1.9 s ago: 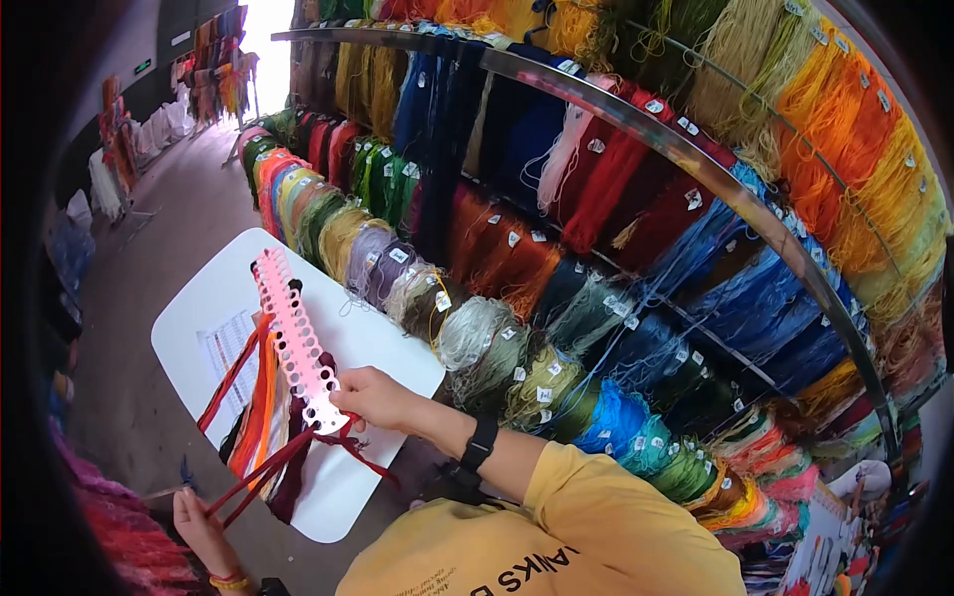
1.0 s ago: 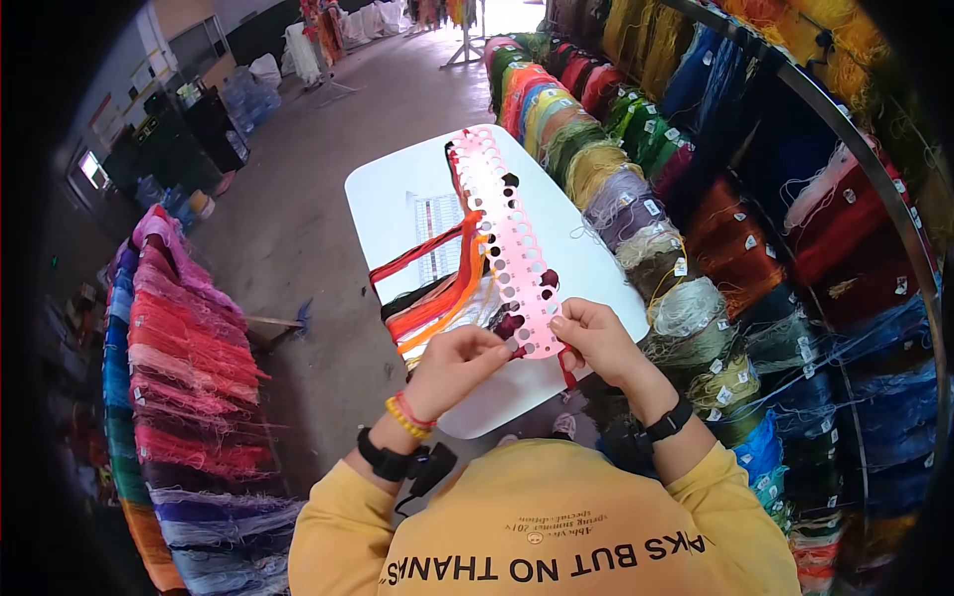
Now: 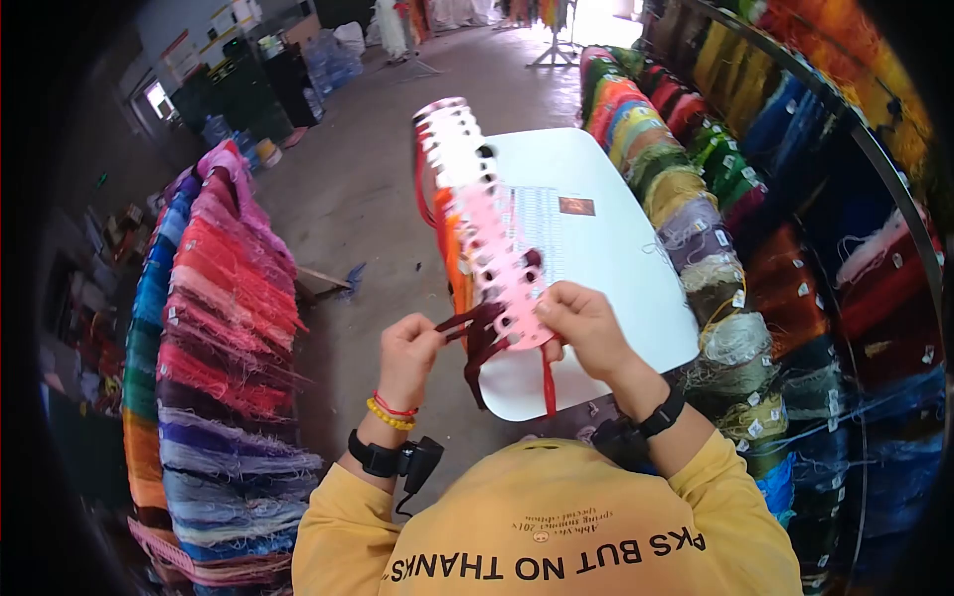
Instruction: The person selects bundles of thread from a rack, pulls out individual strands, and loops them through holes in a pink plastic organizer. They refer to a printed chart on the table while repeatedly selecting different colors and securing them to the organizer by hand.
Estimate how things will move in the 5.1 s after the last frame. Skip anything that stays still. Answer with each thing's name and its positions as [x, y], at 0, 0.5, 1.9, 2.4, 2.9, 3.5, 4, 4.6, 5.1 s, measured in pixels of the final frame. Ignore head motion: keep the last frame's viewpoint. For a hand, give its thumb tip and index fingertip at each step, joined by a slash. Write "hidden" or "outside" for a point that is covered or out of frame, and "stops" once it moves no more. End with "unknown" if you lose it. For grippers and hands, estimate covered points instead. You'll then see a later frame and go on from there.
pink plastic thread organizer: [486, 228] [450, 243] [559, 257] [559, 257] [564, 248] [563, 254] [565, 252] [559, 258] [559, 257]
maroon thread bundle: [467, 319] [396, 331] [661, 259] [690, 302] [674, 315] [673, 318] [670, 325] [662, 325] [660, 324]
dark red thread bundle: [474, 372] [454, 362] [517, 313] stops
left hand: [438, 333]/[438, 341] [322, 335]/[323, 352] [500, 312]/[515, 314] [563, 313]/[567, 323] [578, 317]/[572, 311] [571, 318]/[581, 316] [568, 316]/[572, 324] [502, 322]/[502, 317] [526, 310]/[524, 321]
right hand: [539, 305]/[541, 320] [515, 300]/[520, 316] [792, 212]/[784, 208] [619, 290]/[616, 291] [581, 316]/[587, 310] [577, 320]/[587, 317] [576, 316]/[582, 315] [582, 329]/[587, 314] [582, 326]/[581, 315]

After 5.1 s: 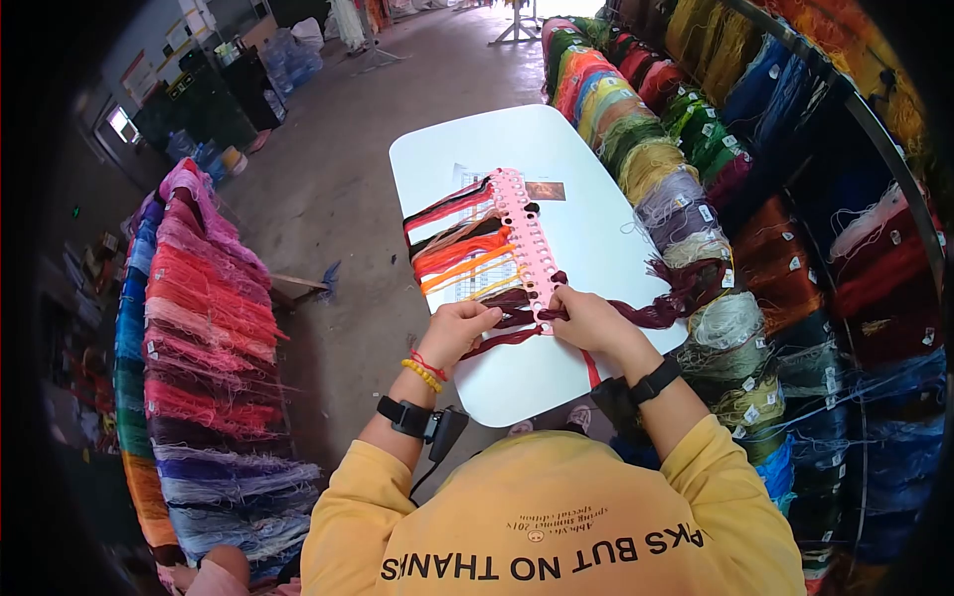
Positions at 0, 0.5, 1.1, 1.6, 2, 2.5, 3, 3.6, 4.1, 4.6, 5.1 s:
pink plastic thread organizer: [529, 249] [529, 249] [528, 258] [518, 253] [518, 254] [518, 249] [516, 257] [505, 265] [497, 269] [551, 174] [649, 201]
maroon thread bundle: [644, 314] [645, 316] [642, 321] [582, 331] [502, 331] [513, 336] [537, 320] [494, 342] [460, 339] [551, 418] [632, 329]
dark red thread bundle: [489, 343] [489, 343] [489, 343] [489, 343] [489, 343] [489, 343] [534, 341] [498, 365] [515, 382] [493, 541] [664, 364]
left hand: [497, 312]/[497, 322] [495, 309]/[502, 315] [547, 323]/[543, 299] [518, 338]/[532, 321] [439, 364]/[453, 352] [487, 328]/[488, 323] [513, 321]/[508, 327] [465, 354]/[460, 341] [514, 349]/[512, 339] [411, 298]/[399, 255] [522, 351]/[518, 317]
right hand: [561, 322]/[559, 309] [557, 323]/[557, 310] [540, 355]/[548, 352] [544, 322]/[539, 315] [547, 317]/[548, 312] [541, 334]/[534, 324] [554, 318]/[553, 313] [555, 311]/[550, 301] [526, 305]/[534, 300] [650, 295]/[637, 273] [667, 246]/[660, 247]

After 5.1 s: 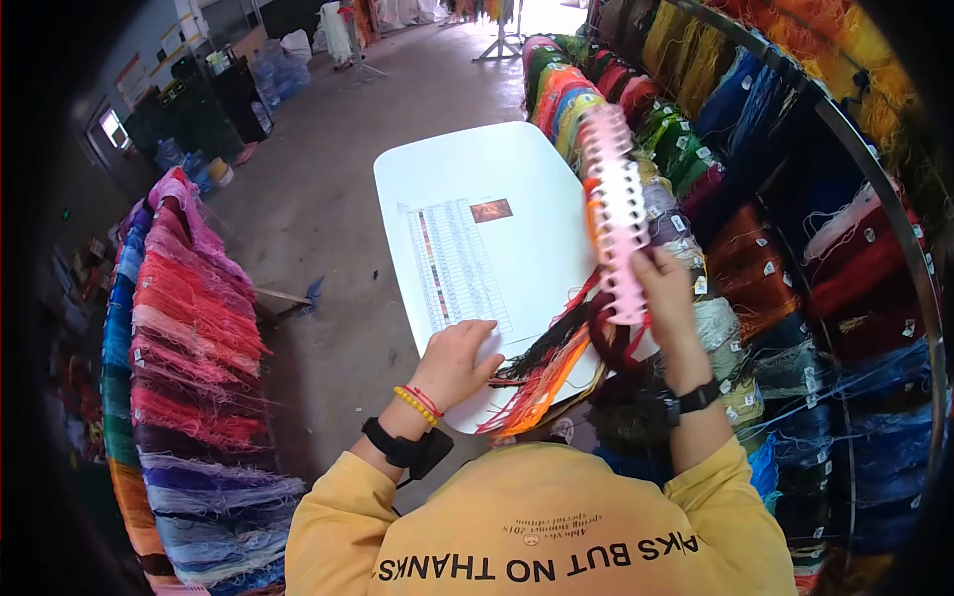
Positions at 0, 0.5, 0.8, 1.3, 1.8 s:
pink plastic thread organizer: [619, 212] [539, 278] [538, 279] [553, 269] [554, 271]
maroon thread bundle: [604, 335] [589, 365] [580, 363] stops
dark red thread bundle: [623, 358] [600, 373] [585, 371] [587, 364] [591, 361]
left hand: [497, 359]/[494, 326] [480, 363]/[479, 334] [442, 344]/[440, 327] [429, 312]/[430, 301] [430, 304]/[432, 293]
right hand: [636, 254]/[630, 256] [565, 304]/[570, 298] [569, 313]/[577, 296] [582, 300]/[586, 290] [581, 303]/[587, 296]

